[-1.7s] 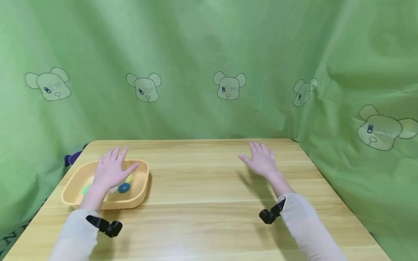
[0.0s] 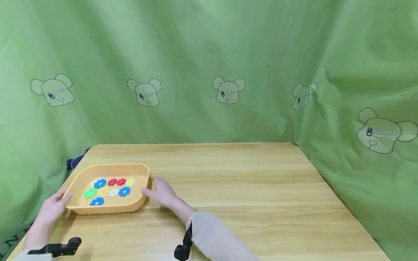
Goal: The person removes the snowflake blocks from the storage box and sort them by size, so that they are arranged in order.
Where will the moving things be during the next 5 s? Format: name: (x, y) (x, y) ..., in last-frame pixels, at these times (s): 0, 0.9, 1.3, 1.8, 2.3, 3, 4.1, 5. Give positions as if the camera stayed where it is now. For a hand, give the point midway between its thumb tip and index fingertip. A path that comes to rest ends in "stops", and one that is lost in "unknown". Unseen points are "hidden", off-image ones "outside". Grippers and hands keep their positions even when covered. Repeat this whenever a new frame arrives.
orange plastic storage box: (108, 189) (115, 189) (126, 188) (142, 187) (155, 189) (171, 191) stops
large yellow snowflake block: (104, 191) (110, 192) (121, 191) (136, 191) (147, 192) (160, 193) stops
large blue snowflake block: (97, 202) (105, 202) (116, 201) (132, 201) (143, 202) (158, 204) stops
large green snowflake block: (90, 194) (97, 194) (107, 194) (122, 193) (134, 194) (148, 194) stops
large blue snowflake block: (100, 183) (107, 185) (116, 184) (131, 183) (141, 184) (155, 185) stops
right hand: (159, 181) (163, 182) (176, 180) (190, 180) (201, 182) (216, 185) (192, 165) (172, 184)

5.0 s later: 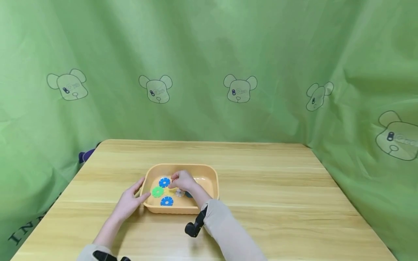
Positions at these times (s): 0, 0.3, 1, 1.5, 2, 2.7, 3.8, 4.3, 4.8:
large yellow snowflake block: (170, 191) (170, 191) (170, 189) (174, 187) (194, 172) (233, 175) (233, 183) stops
right hand: (180, 182) (181, 188) (183, 189) (187, 182) (207, 168) (246, 172) (246, 180) (247, 178) (242, 167)

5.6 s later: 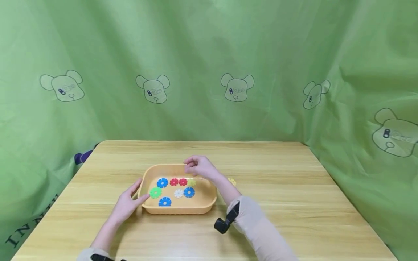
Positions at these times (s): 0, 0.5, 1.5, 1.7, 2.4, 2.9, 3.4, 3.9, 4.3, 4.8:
large blue snowflake block: (165, 202) (165, 202) (166, 202) (167, 198) (171, 193) (186, 182) (207, 172) (233, 171) (243, 179) (243, 183)
right hand: (195, 167) (176, 187) (177, 201) (178, 197) (183, 188) (198, 177) (219, 168) (245, 168) (255, 174) (255, 179)

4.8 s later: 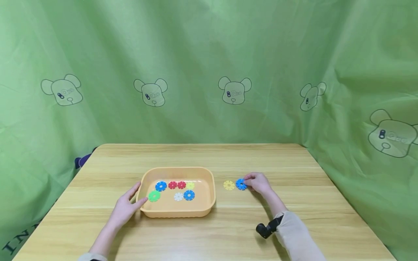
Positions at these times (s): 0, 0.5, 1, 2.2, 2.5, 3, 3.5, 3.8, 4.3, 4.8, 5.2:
large green snowflake block: (154, 196) (154, 196) (154, 196) (154, 196) (154, 196) (154, 196) (154, 196) (154, 196) (154, 196) (157, 198) (163, 194)
right hand: (254, 181) (252, 180) (253, 179) (202, 163) (185, 169) (167, 184) (165, 192) (165, 194) (166, 196) (169, 193) (176, 189)

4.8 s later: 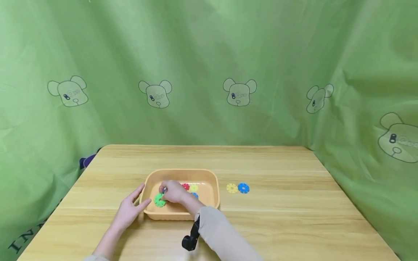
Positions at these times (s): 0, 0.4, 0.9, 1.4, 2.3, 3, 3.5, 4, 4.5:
large green snowflake block: (160, 200) (166, 196) (180, 189) (205, 181) (250, 182) (255, 187) stops
right hand: (173, 195) (180, 191) (192, 185) (217, 177) (263, 180) (269, 185) (268, 185) (268, 183) (259, 175)

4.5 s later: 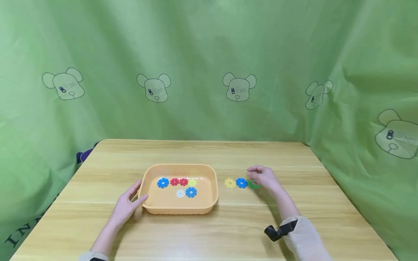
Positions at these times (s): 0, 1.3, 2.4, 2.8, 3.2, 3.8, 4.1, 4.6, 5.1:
large blue snowflake block: (163, 183) (163, 183) (163, 184) (163, 190) (163, 191) (167, 189) (175, 186) (201, 176) (239, 171)
right hand: (257, 171) (189, 166) (173, 180) (173, 187) (173, 190) (178, 186) (186, 182) (213, 172) (250, 168)

